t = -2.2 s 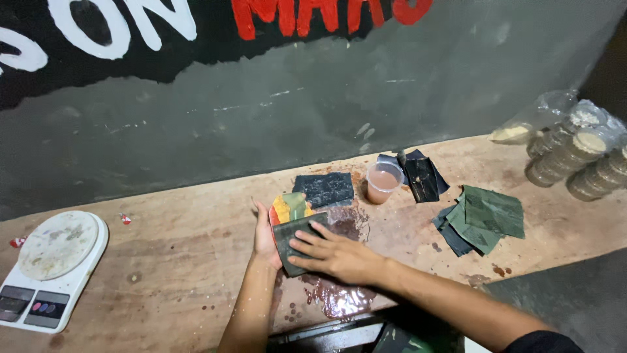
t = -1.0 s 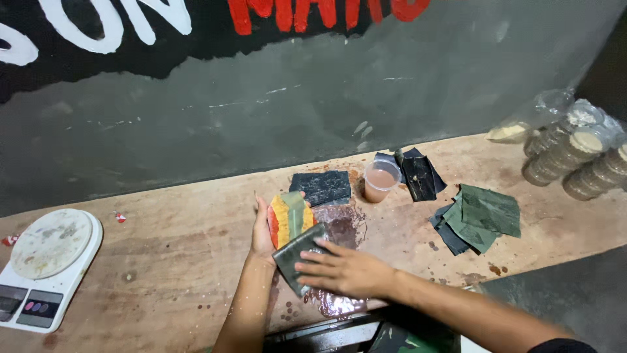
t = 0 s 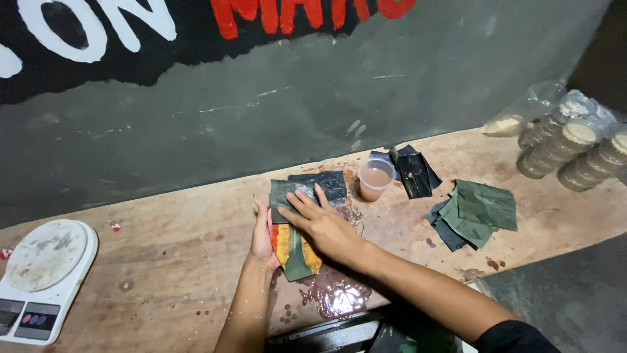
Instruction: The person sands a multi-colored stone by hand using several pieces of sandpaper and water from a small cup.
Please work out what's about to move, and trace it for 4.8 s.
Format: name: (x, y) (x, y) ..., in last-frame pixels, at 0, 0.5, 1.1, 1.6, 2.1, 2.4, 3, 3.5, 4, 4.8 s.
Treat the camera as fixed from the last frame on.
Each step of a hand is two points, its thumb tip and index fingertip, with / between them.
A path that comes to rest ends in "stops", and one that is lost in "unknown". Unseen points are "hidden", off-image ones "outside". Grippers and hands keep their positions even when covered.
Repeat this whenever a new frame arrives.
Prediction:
navy sandpaper with printed back: (294, 201) (315, 230) (343, 245) (371, 226) (375, 247) (375, 246) (391, 236) (381, 250) (368, 243) (437, 172)
right hand: (303, 224)/(281, 210) (348, 241)/(302, 242) (366, 240)/(351, 210) (390, 245)/(379, 244) (398, 256)/(395, 252) (391, 254)/(392, 248) (381, 243)/(383, 233) (356, 246)/(362, 249) (348, 245)/(351, 246) (446, 151)/(461, 135)

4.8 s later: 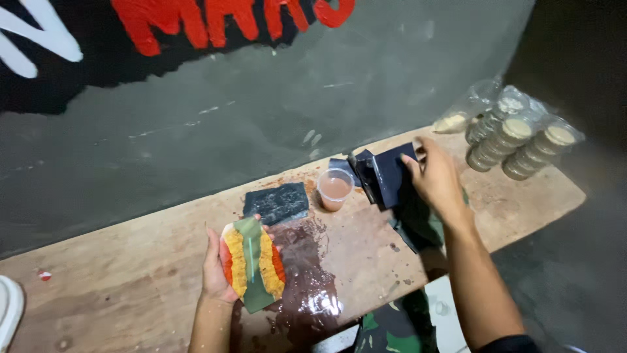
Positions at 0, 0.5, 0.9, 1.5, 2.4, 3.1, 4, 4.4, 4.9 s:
multi-colored striped stone: (253, 264) (237, 263) (239, 259) stops
small green-backed black sandpaper: (279, 202) (275, 201) (274, 202) (268, 184) (289, 249) (298, 248) (311, 250) (313, 248) (311, 258)
left hand: (209, 227)/(259, 219) (188, 233)/(238, 215) (191, 228)/(241, 211) (197, 228)/(244, 217) stops
right hand: (402, 157)/(416, 139) (279, 223)/(265, 209) (273, 199)/(278, 202) (274, 186)/(278, 162) (316, 261)/(283, 247) (310, 244)/(304, 235) (332, 255)/(333, 251) (333, 257)/(329, 245) (325, 269)/(324, 266)

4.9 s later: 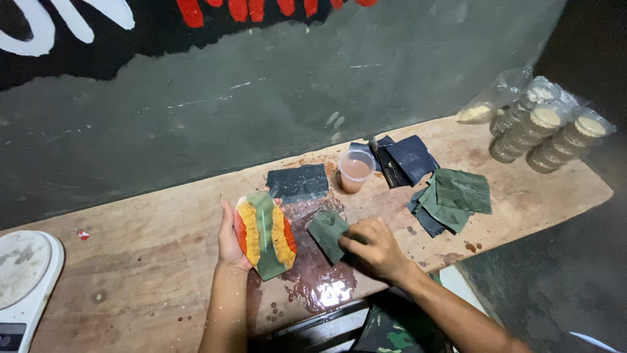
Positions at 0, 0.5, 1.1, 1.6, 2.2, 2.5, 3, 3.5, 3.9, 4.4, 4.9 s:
small green-backed black sandpaper: (330, 234) (362, 230) (348, 241) (353, 235) (347, 236) (338, 233) (358, 160) (362, 153) (353, 161) (351, 167) (282, 190)
right hand: (344, 245)/(342, 243) (362, 211)/(348, 211) (338, 199)/(297, 188) (347, 194)/(306, 188) (343, 191)/(297, 201) (323, 220)/(326, 200) (357, 158)/(362, 147) (359, 151)/(361, 141) (357, 174)/(359, 168) (363, 173)/(364, 171) (316, 202)/(278, 178)

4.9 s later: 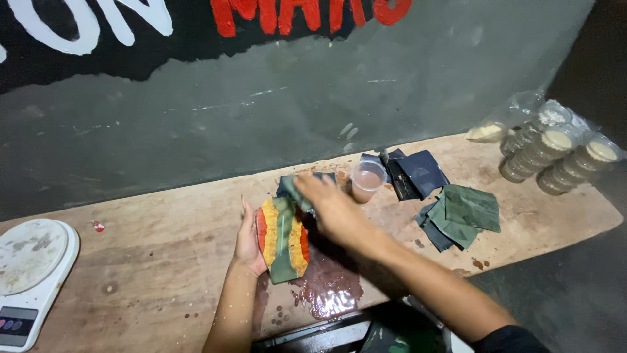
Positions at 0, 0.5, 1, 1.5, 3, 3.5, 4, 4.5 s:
small green-backed black sandpaper: (297, 193) (291, 213) (291, 201) (283, 208) (299, 215) (293, 216) (281, 219) (282, 254)
left hand: (248, 200)/(288, 197) (242, 200)/(293, 200) (234, 201)/(294, 203) (237, 201)/(294, 203) (253, 199)/(298, 199) (250, 199)/(289, 199) (232, 207)/(276, 203) (239, 199)/(292, 196)
right hand: (328, 207)/(294, 181) (304, 232)/(279, 216) (301, 217)/(281, 199) (300, 224)/(274, 208) (320, 235)/(291, 211) (315, 238)/(284, 214) (299, 239)/(272, 217) (303, 266)/(276, 249)

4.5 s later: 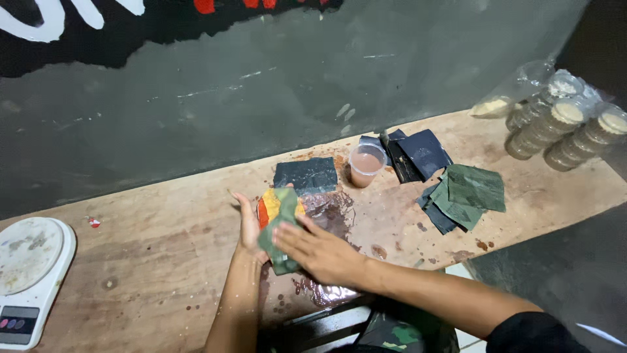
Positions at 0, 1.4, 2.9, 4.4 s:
small green-backed black sandpaper: (281, 245) (293, 209) (300, 244) (276, 201)
left hand: (234, 191)/(290, 186) (256, 191)/(289, 190) (236, 194)/(277, 189) (246, 189)/(279, 183)
right hand: (303, 257)/(275, 240) (295, 244)/(284, 202) (328, 268)/(295, 245) (279, 224)/(270, 197)

